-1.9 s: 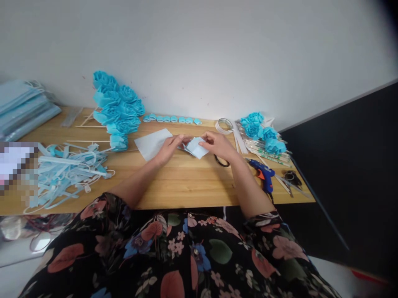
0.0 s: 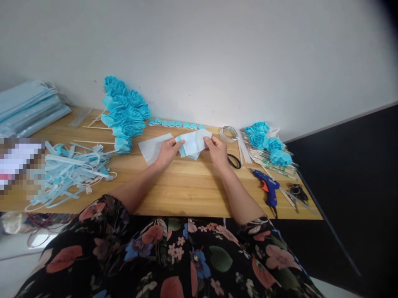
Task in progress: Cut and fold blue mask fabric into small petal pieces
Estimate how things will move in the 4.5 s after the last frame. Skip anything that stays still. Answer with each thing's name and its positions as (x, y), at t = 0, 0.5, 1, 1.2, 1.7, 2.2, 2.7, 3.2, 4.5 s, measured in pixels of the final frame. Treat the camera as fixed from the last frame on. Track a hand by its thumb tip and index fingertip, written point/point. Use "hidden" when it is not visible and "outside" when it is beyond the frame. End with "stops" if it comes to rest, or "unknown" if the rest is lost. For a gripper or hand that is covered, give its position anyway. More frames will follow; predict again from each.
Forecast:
small blue and white mask fabric squares: (192, 143) (174, 131) (176, 133) (180, 135) (185, 140) (177, 136) (179, 137) (190, 144) (190, 145)
left hand: (185, 140)/(184, 145) (169, 129)/(170, 131) (171, 130)/(171, 133) (175, 132)/(175, 136) (182, 137)/(180, 145) (173, 131)/(174, 136) (177, 133)/(177, 138) (187, 140)/(184, 150) (183, 137)/(184, 141)
right hand: (205, 137)/(208, 145) (195, 144)/(196, 134) (192, 148)/(193, 137) (199, 139)/(197, 134) (203, 139)/(202, 143) (198, 141)/(195, 143) (199, 138)/(195, 137) (193, 144)/(197, 150) (200, 141)/(199, 131)

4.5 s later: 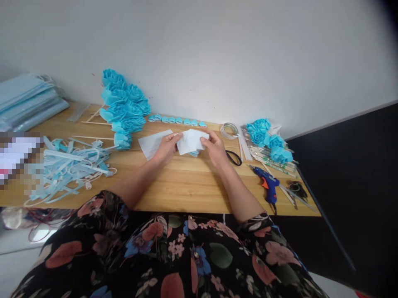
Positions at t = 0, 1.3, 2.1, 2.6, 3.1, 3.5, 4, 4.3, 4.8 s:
small blue and white mask fabric squares: (190, 142) (179, 136) (187, 142) (192, 140) (191, 145) hidden hidden hidden hidden
stack of cut mask fabric squares: (194, 153) (194, 153) (194, 153) (194, 153) (192, 149) (192, 145) stops
large pleated mask fabric sheet: (152, 144) (152, 144) (152, 144) (152, 144) (152, 144) (152, 144) (152, 144) (163, 145) (166, 140)
left hand: (184, 133)/(184, 137) (171, 127)/(172, 129) (185, 132)/(187, 136) (184, 133)/(184, 142) (185, 140)/(190, 138) (191, 156)/(199, 157) (190, 152)/(195, 155) (168, 131)/(170, 128) (164, 128)/(164, 129)
right hand: (200, 137)/(200, 128) (194, 139)/(193, 132) (197, 139)/(196, 143) (199, 138)/(199, 141) (198, 142)/(199, 136) (198, 143)/(198, 138) (199, 146)/(191, 143) (199, 147)/(190, 144) (204, 138)/(198, 132)

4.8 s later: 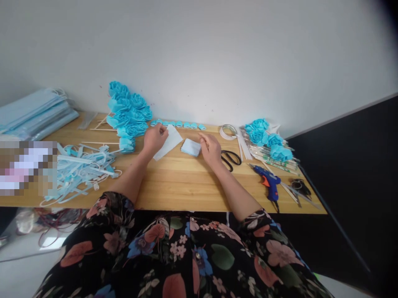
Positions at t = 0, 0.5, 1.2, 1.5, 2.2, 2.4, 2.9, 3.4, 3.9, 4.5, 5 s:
large pleated mask fabric sheet: (167, 142) (165, 150) (157, 145) stops
left hand: (166, 132)/(166, 132) (172, 136)/(176, 135) (185, 133)/(193, 141) (192, 141)/(189, 145) (186, 134)/(183, 142) (183, 131)/(185, 141) (192, 142)/(186, 146) (191, 144)/(189, 149) (188, 144)/(186, 150) (188, 147)/(192, 148) (191, 142)/(187, 133)
right hand: (203, 139)/(197, 134) (190, 153)/(192, 151) (198, 140)/(197, 141) (200, 137)/(193, 141) (198, 140)/(199, 144) (198, 139)/(199, 144) (196, 143)/(191, 142) (193, 145)/(191, 144) (200, 140)/(197, 142) (191, 145)/(191, 144) (196, 142)/(194, 142)

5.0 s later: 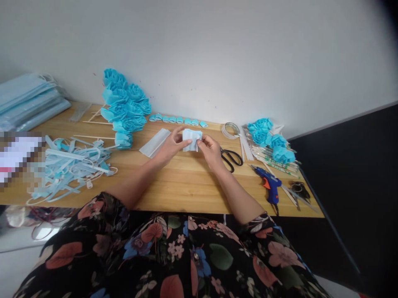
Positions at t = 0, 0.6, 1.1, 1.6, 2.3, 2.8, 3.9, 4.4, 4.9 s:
stack of cut mask fabric squares: (192, 140) (191, 143) (191, 143) (191, 143) (190, 144) (193, 149) (190, 145) (194, 142) (194, 144)
left hand: (192, 140)/(188, 130) (187, 141)/(184, 142) (187, 145)/(186, 143) (191, 141)/(185, 142) (185, 139)/(185, 140) (186, 144)/(189, 148) (187, 140)/(185, 142) (186, 137)/(189, 134) (190, 141)/(188, 141)

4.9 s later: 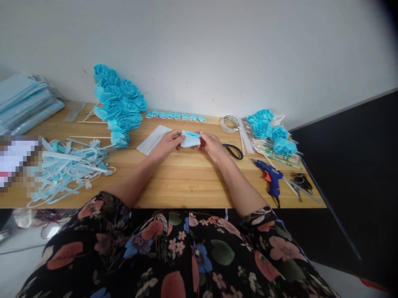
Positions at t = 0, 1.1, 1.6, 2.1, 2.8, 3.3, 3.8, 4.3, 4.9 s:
large pleated mask fabric sheet: (152, 140) (152, 140) (162, 143) (177, 136) (187, 135) (187, 132) (186, 138) (188, 137) (180, 142)
left hand: (188, 137)/(186, 137) (178, 133)/(179, 127) (161, 130)/(155, 131) (175, 123)/(170, 127) (180, 129)/(176, 129) (181, 131)/(180, 125) (172, 125)/(176, 129) (181, 131)/(177, 119) (179, 129)/(176, 114)
right hand: (200, 130)/(194, 137) (202, 139)/(201, 131) (204, 133)/(202, 125) (192, 135)/(188, 131) (200, 130)/(200, 136) (199, 132)/(202, 138) (204, 133)/(198, 134) (199, 133)/(200, 122) (189, 148)/(186, 134)

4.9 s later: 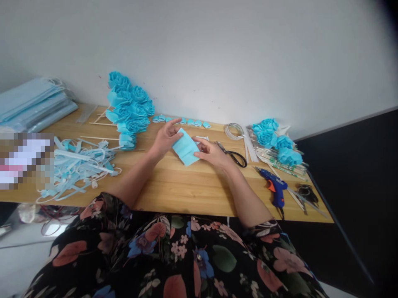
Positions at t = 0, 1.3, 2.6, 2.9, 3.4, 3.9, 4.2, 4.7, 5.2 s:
large pleated mask fabric sheet: (186, 147) (189, 154) (203, 142) stops
left hand: (185, 134)/(182, 120) (195, 143)/(190, 146) (191, 138)/(188, 142) stops
right hand: (194, 153)/(191, 139) (200, 142)/(199, 147) (220, 132)/(217, 136) (219, 131)/(216, 135) (219, 131)/(216, 135) (216, 132)/(214, 139) (217, 132)/(215, 140) (217, 134)/(215, 140) (213, 135)/(213, 142)

